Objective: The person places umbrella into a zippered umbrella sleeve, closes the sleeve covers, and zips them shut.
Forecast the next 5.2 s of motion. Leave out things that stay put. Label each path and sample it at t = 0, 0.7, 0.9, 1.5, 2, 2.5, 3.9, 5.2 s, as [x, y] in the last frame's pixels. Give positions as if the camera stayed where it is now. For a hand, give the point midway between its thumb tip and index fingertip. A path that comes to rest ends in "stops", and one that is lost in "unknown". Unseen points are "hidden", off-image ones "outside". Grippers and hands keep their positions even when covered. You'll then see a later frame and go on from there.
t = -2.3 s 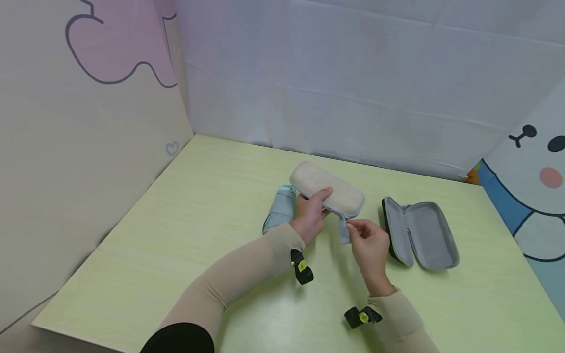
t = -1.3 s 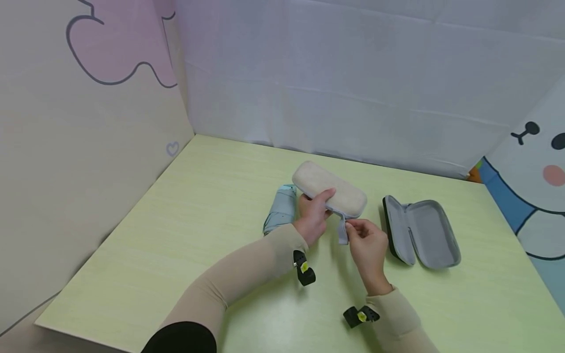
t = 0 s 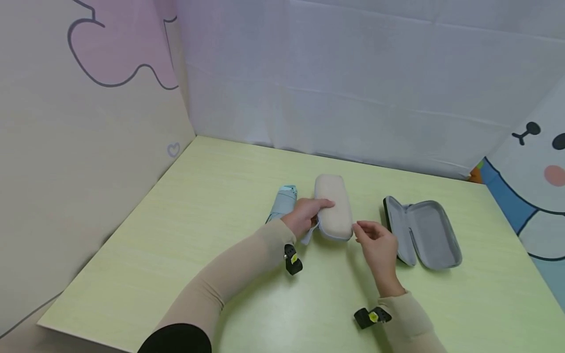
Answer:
beige zippered umbrella case: [334, 208] [334, 219] stops
light blue folded umbrella: [282, 211] [282, 211] [282, 211] [282, 211] [283, 214] [284, 213] [290, 207] [304, 199]
left hand: [330, 205] [329, 214] [328, 214] [307, 203] [283, 206] [285, 212] [287, 202] [301, 192]

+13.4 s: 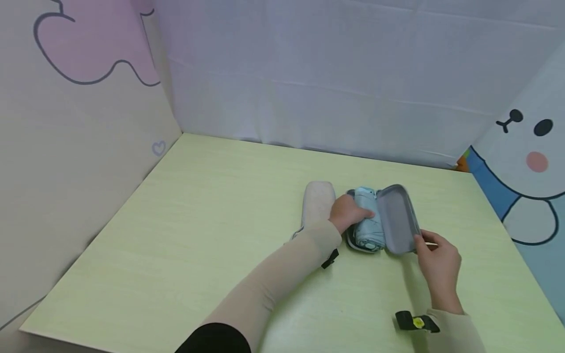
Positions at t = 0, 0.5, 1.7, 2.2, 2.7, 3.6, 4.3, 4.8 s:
left hand: [364, 210] [365, 214] [365, 215] [363, 201] [359, 197] stops
right hand: [417, 233] [418, 232] [424, 231] [419, 228] [413, 227] [403, 224] [393, 226] [385, 226]

